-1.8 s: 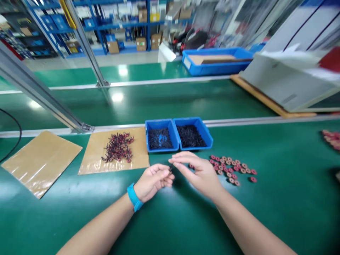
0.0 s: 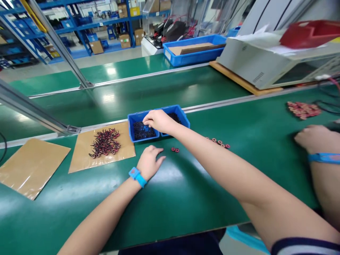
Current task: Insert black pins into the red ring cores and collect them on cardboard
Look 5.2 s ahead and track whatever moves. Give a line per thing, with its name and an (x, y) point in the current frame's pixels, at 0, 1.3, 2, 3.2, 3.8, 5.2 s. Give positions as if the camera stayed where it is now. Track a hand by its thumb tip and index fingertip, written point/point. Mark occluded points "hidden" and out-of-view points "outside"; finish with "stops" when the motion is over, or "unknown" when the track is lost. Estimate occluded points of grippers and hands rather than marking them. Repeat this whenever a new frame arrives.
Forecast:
red ring core: (173, 149) (155, 154) stops
left hand: (165, 157)/(166, 152) (152, 152)/(156, 152) stops
right hand: (146, 122)/(144, 125) (159, 140)/(161, 141) (159, 143)/(158, 144) (158, 143)/(158, 144) (158, 144)/(159, 145) (158, 146)/(158, 147)

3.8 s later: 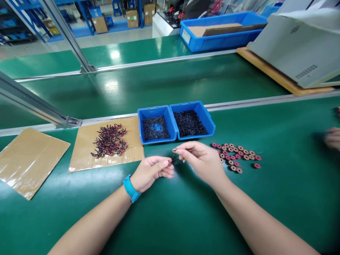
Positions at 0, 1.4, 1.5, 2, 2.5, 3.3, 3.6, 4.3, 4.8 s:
small black pins: (175, 153) (174, 156) (173, 156) (173, 156) (170, 156) (168, 156) (169, 155) (170, 158) (169, 158)
right hand: (177, 151)/(177, 151) (177, 153)/(175, 155) (177, 153)/(176, 155) (179, 154)/(171, 154) (178, 155)/(170, 153) (181, 149)/(176, 146) (178, 154)/(171, 148) (174, 158)/(171, 155) (169, 160)/(172, 161)

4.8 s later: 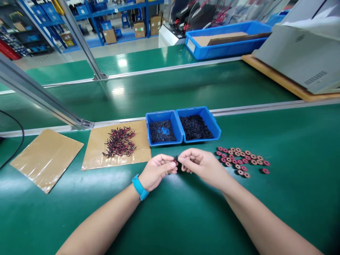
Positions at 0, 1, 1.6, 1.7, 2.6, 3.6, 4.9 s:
red ring core: hidden (200, 159) (200, 159) (200, 159) (168, 163) (172, 167) (172, 166)
left hand: (176, 165)/(172, 161) (130, 160)/(122, 160) (164, 171)/(161, 169) (181, 173)/(179, 166) (168, 163)/(168, 160) (173, 169)/(173, 163) (173, 168)/(173, 163)
right hand: (177, 160)/(179, 162) (164, 133)/(158, 133) (166, 126)/(161, 128) (169, 126)/(163, 128) (180, 155)/(180, 154) stops

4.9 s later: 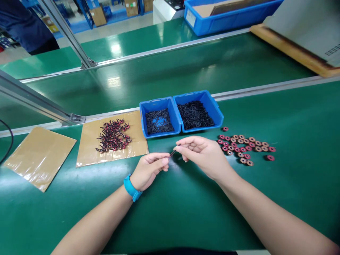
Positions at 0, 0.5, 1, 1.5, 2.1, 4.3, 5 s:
bunch of red ring cores: (245, 147) (245, 147) (245, 147) (245, 147) (245, 147) (242, 146) (208, 175)
left hand: (169, 161)/(169, 155) (169, 161)/(170, 154) (168, 159)/(171, 154) (167, 157)/(170, 153) (168, 160)/(171, 154) (126, 158)/(113, 159) (182, 165)/(184, 157)
right hand: (175, 148)/(177, 146) (177, 151)/(175, 152) (177, 148)/(175, 146) (176, 150)/(173, 148) (174, 153)/(169, 139) (272, 125)/(227, 121) (195, 124)/(189, 120)

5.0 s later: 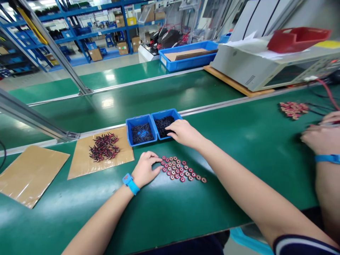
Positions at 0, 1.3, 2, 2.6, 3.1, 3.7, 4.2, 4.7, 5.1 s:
left hand: (162, 167)/(164, 161) (156, 158)/(156, 155) (156, 158)/(156, 155) (156, 158)/(156, 155) (153, 156)/(156, 152) (155, 159)/(155, 152) (157, 161)/(157, 155) (159, 163)/(159, 158) (159, 163)/(160, 158)
right hand: (168, 133)/(165, 131) (157, 145)/(159, 147) (157, 146)/(158, 148) (156, 150)/(158, 152) (155, 152)/(154, 155) (165, 130)/(167, 129) (160, 156)/(156, 156) (160, 153)/(157, 157) (161, 152)/(158, 156)

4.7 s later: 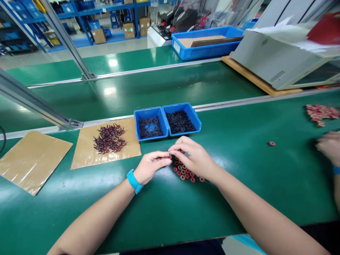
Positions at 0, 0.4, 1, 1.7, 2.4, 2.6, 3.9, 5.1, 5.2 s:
red ring core: (170, 157) (171, 157) (169, 157) (169, 156) (160, 152) (156, 150) stops
left hand: (171, 162)/(170, 156) (172, 161)/(172, 156) (169, 158)/(171, 152) (170, 160)/(170, 149) (162, 155)/(163, 151) (156, 152)/(156, 149) (172, 160)/(168, 156) (173, 161)/(172, 156) (173, 161)/(172, 157)
right hand: (173, 151)/(169, 154) (173, 149)/(170, 154) (171, 153)/(169, 156) (174, 152)/(168, 150) (178, 130)/(173, 126) (179, 126)/(178, 124) (180, 147)/(175, 152) stops

